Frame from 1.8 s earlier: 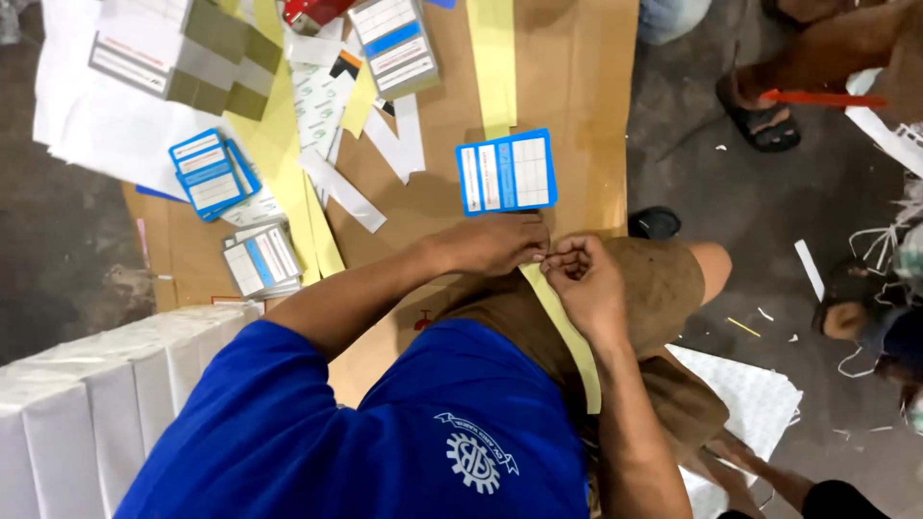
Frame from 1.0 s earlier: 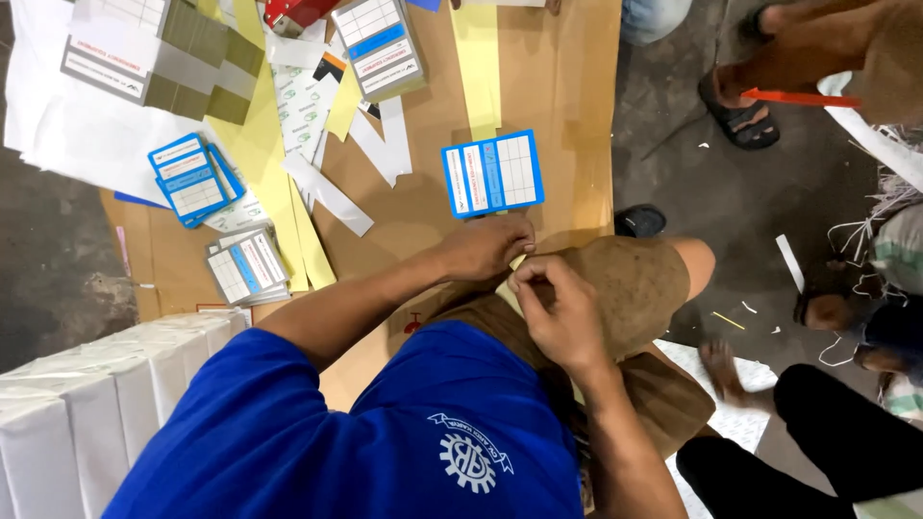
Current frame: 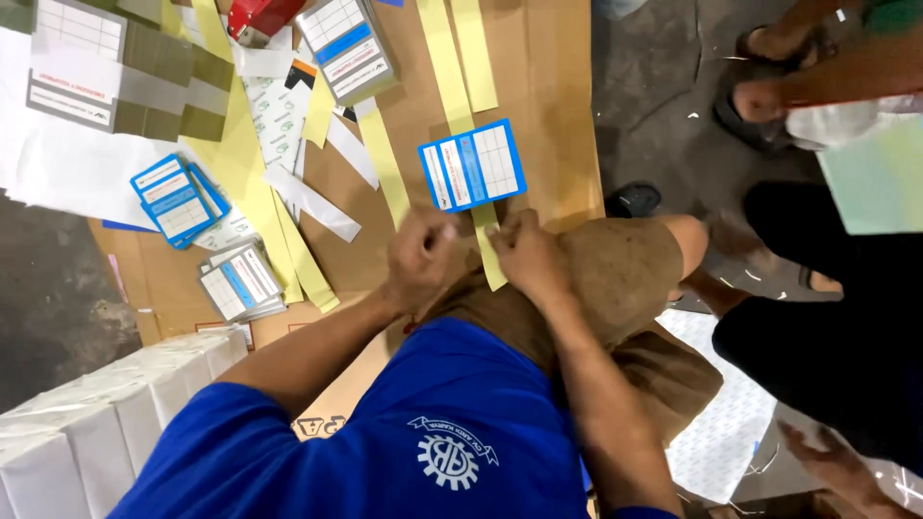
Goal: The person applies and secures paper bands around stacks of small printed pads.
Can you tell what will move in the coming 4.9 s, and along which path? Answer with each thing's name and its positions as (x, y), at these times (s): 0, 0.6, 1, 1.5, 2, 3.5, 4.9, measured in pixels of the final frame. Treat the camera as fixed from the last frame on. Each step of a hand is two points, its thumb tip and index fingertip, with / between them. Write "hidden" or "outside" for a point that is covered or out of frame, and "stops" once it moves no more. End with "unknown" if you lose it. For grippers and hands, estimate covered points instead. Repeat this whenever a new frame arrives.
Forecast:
long yellow adhesive paper band: (483, 219) (483, 219) (477, 214) (481, 217) (470, 215) (464, 208) (478, 210)
left hand: (453, 230)/(454, 222) (427, 83)/(426, 85) (421, 92)/(420, 93) (423, 111)/(424, 105) (473, 245)/(471, 236) (486, 249)/(490, 237) (486, 247)/(487, 240)
right hand: (498, 230)/(517, 222) (495, 250)/(499, 241) (499, 274)/(492, 267) (502, 265)/(496, 251) (488, 250)/(488, 245) (498, 248)/(498, 247) (495, 251)/(497, 245)

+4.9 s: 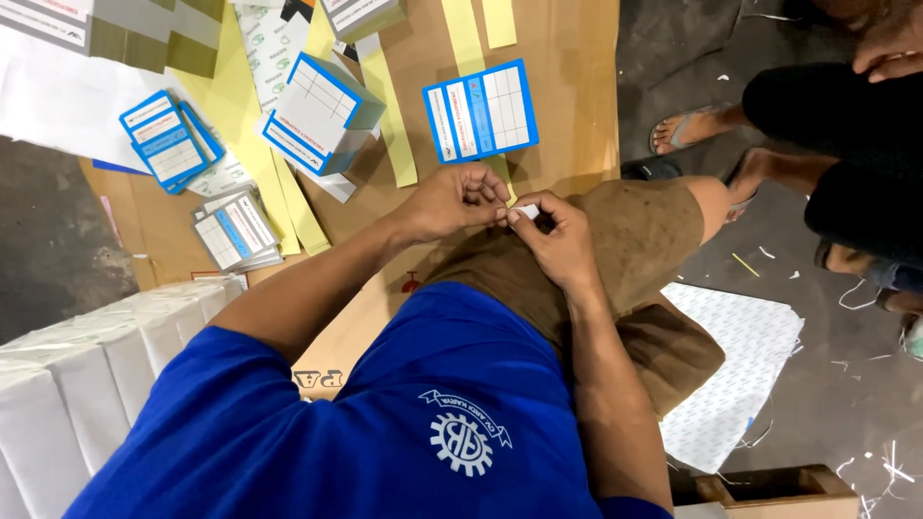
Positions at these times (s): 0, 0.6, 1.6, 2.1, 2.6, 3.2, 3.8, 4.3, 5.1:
long yellow adhesive paper band: (498, 167) (499, 168) (503, 170) (504, 167) (503, 168) (503, 167) (502, 169) (502, 168) (516, 208)
right hand: (512, 214)/(514, 209) (513, 218)/(518, 212) (515, 222)/(519, 216) (516, 220)/(517, 213) (516, 221)/(521, 214) (517, 220)/(521, 215) (520, 222)/(523, 215) (519, 222)/(522, 216) (529, 251)/(521, 239)

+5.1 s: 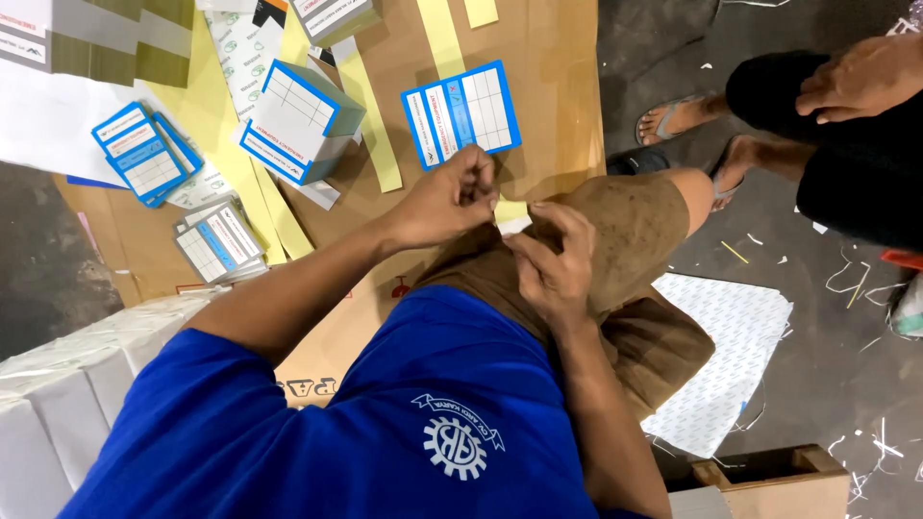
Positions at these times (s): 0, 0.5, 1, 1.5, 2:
long yellow adhesive paper band: (503, 206) (506, 194) (498, 205) (488, 186) (485, 183)
left hand: (492, 208)/(486, 187) (487, 187)/(488, 172) (478, 224)/(499, 193) (484, 225)/(497, 218) (493, 228)/(498, 221)
right hand: (519, 250)/(509, 238) (527, 251)/(530, 235) (512, 224)/(519, 223) (513, 226)/(512, 221) (536, 222)/(530, 212)

